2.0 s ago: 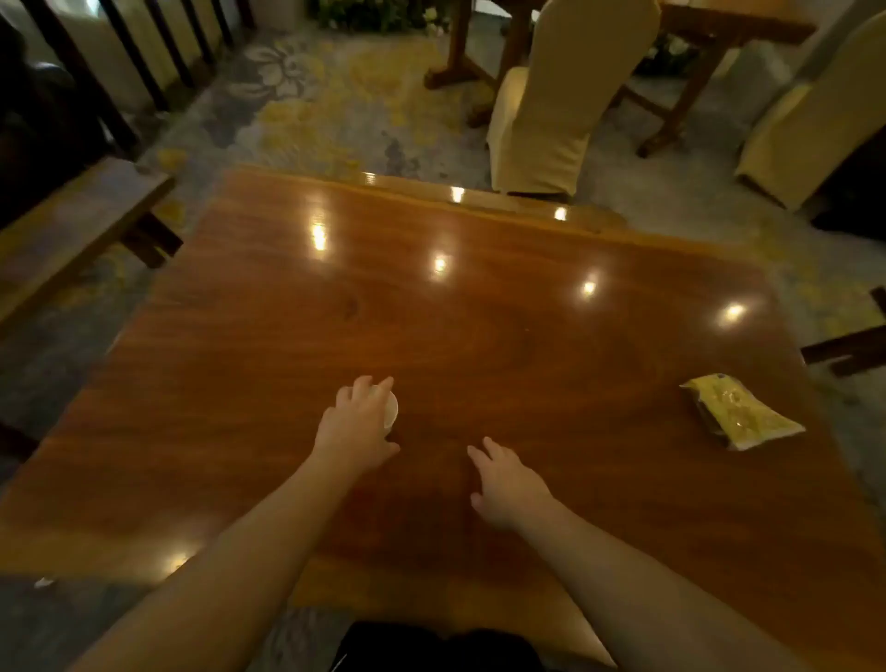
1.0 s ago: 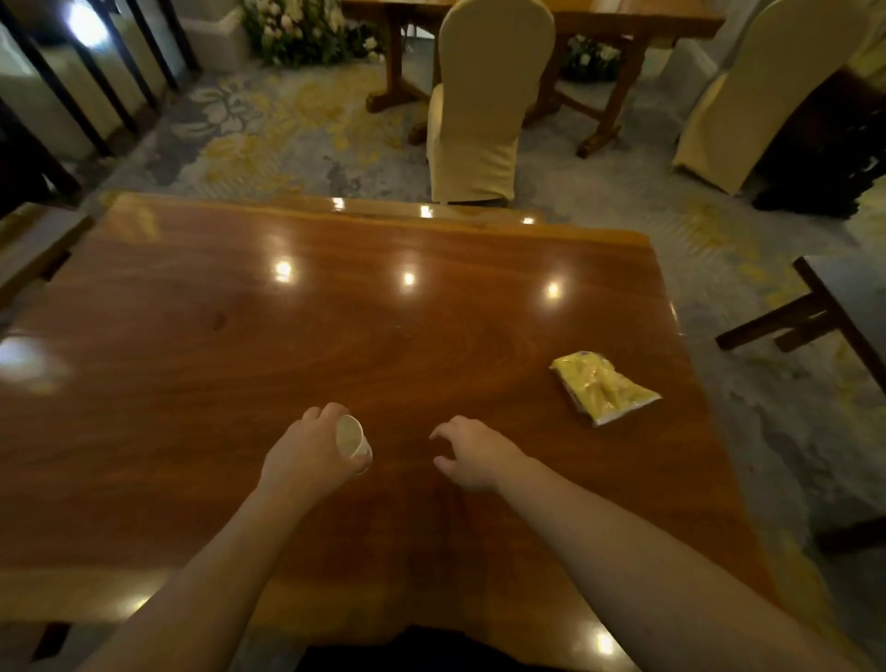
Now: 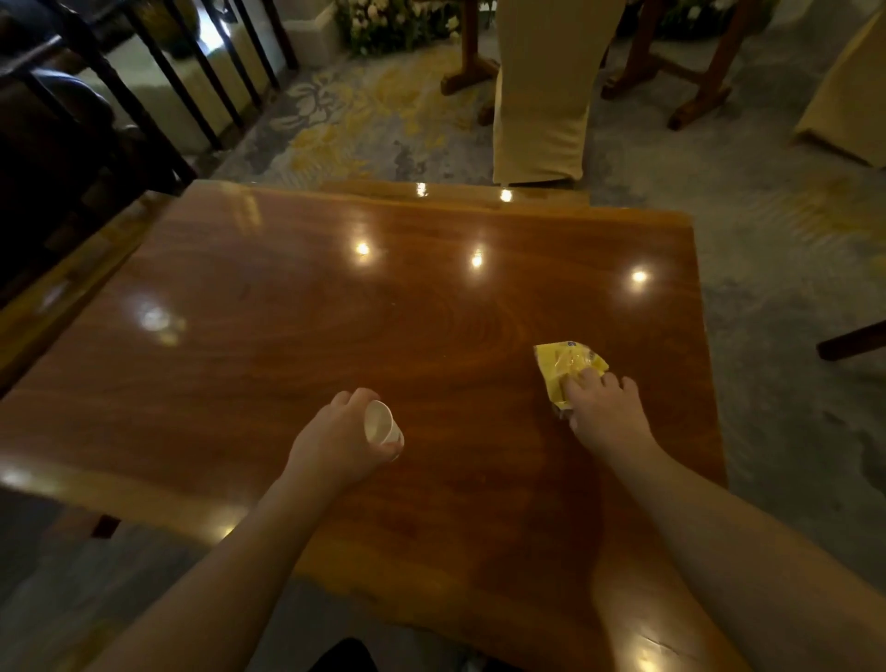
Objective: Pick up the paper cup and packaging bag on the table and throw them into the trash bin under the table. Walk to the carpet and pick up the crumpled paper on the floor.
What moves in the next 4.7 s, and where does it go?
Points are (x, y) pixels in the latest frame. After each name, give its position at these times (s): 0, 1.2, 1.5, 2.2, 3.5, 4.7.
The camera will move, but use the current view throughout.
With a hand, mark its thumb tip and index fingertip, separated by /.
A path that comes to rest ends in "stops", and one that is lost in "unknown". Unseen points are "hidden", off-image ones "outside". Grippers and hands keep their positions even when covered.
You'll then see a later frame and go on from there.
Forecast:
white paper cup: (382, 427) outside outside outside outside hidden
yellow packaging bag: (569, 371) outside outside outside outside hidden
left hand: (403, 443)/(376, 394) outside outside outside outside/(517, 667) outside
right hand: (571, 411)/(573, 387) outside outside outside outside outside

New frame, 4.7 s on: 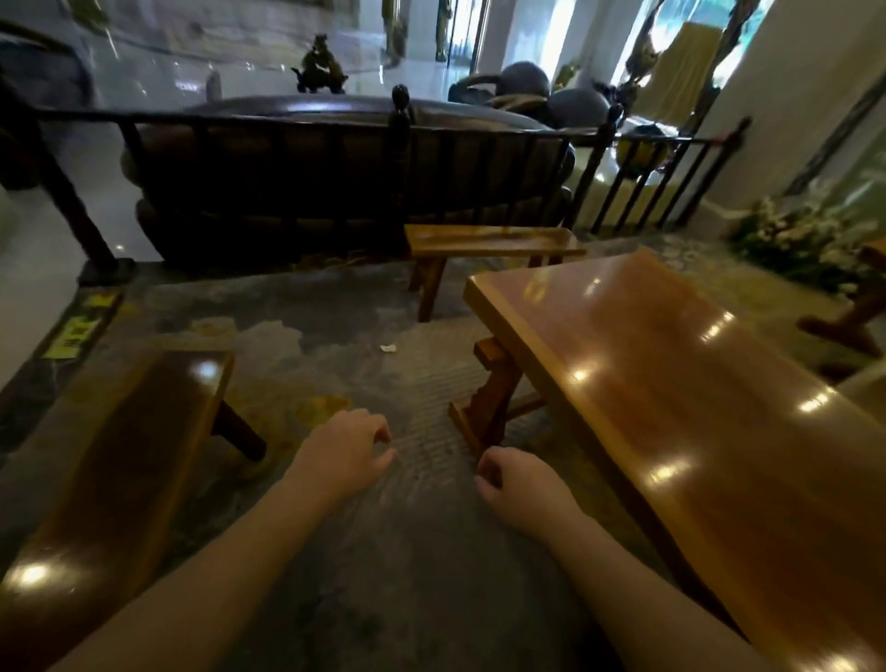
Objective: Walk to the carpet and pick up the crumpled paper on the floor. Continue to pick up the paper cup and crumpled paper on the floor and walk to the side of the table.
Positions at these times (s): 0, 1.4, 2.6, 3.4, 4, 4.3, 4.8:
crumpled white paper: (388, 348) (388, 348) (388, 348) (406, 295) (446, 180) (469, 172) (540, 175)
left hand: (400, 448)/(390, 437) (396, 240)/(392, 242) (392, 349)/(395, 345) (406, 294)/(404, 295) (447, 184)/(442, 183) (470, 175)/(463, 171) (539, 179)/(534, 175)
right hand: (472, 481)/(475, 475) (422, 248)/(425, 252) (417, 364)/(422, 354) (431, 313)/(432, 316) (470, 195)/(474, 202) (499, 185)/(501, 191) (564, 191)/(565, 198)

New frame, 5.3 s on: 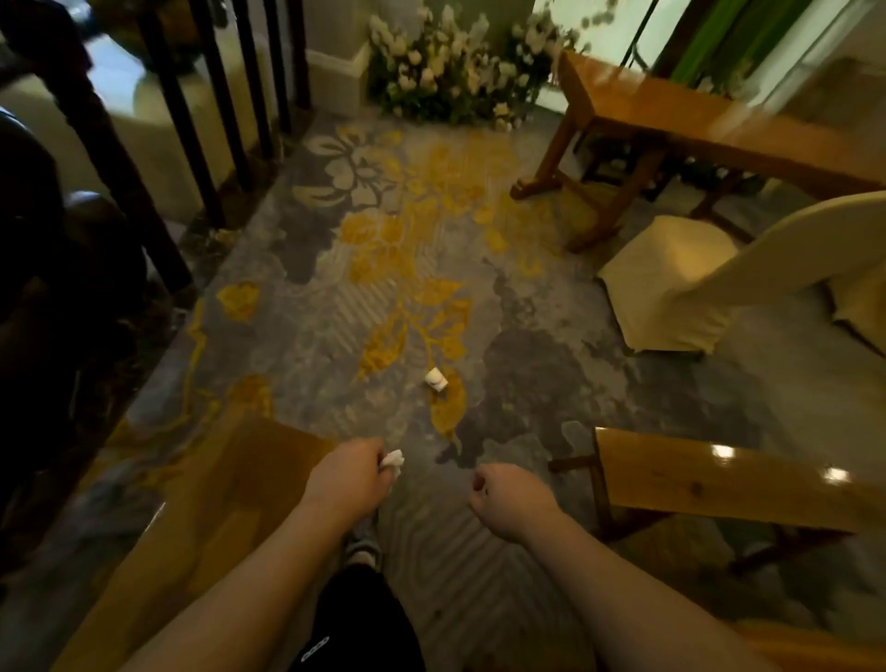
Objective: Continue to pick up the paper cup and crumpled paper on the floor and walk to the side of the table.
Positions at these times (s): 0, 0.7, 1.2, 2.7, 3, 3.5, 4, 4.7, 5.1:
crumpled white paper: (393, 460) (402, 365) (403, 391) (591, 261) (862, 392) outside hidden hidden hidden
white paper cup: (436, 380) (436, 380) (430, 377) (678, 315) outside hidden hidden hidden hidden
left hand: (393, 467)/(379, 475) (402, 366)/(397, 372) (402, 395)/(399, 396) (585, 269)/(571, 266) (849, 399)/(835, 395) outside unknown
right hand: (469, 494)/(475, 496) (450, 364)/(453, 369) (427, 386)/(438, 373) (655, 335)/(700, 304) outside unknown

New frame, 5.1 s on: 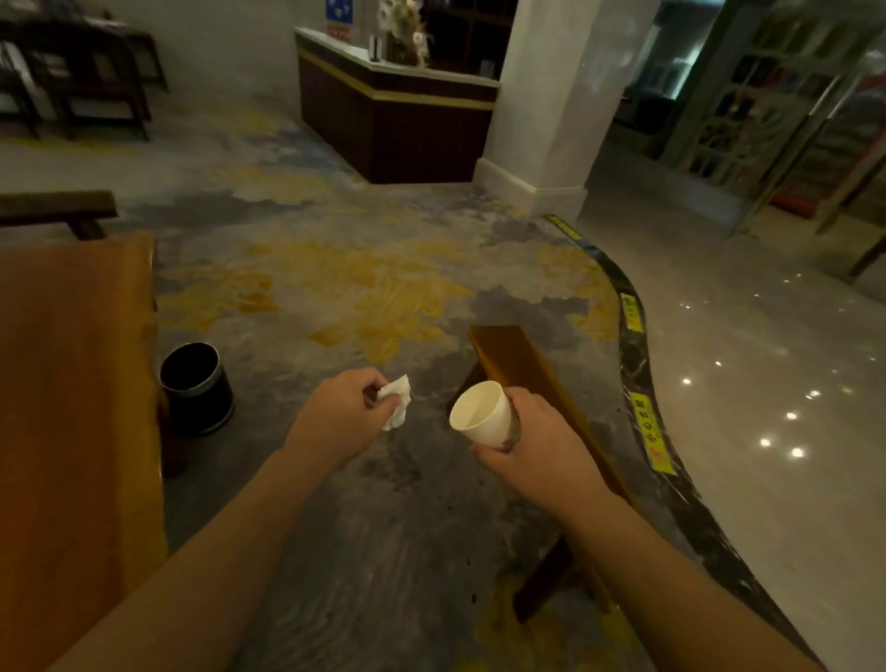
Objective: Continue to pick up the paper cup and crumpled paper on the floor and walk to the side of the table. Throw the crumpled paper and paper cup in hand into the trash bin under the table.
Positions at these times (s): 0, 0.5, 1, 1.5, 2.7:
crumpled white paper: (396, 400) (347, 305) (310, 228) (245, 211) (207, 313)
white paper cup: (483, 414) (406, 301) (348, 209) (282, 189) (213, 289)
left hand: (395, 399)/(383, 407) (347, 302)/(342, 310) (308, 226)/(308, 229) (246, 211)/(245, 214) (209, 315)/(214, 312)
right hand: (473, 445)/(497, 391) (401, 318)/(410, 288) (352, 224)/(345, 199) (289, 199)/(276, 182) (217, 287)/(208, 292)

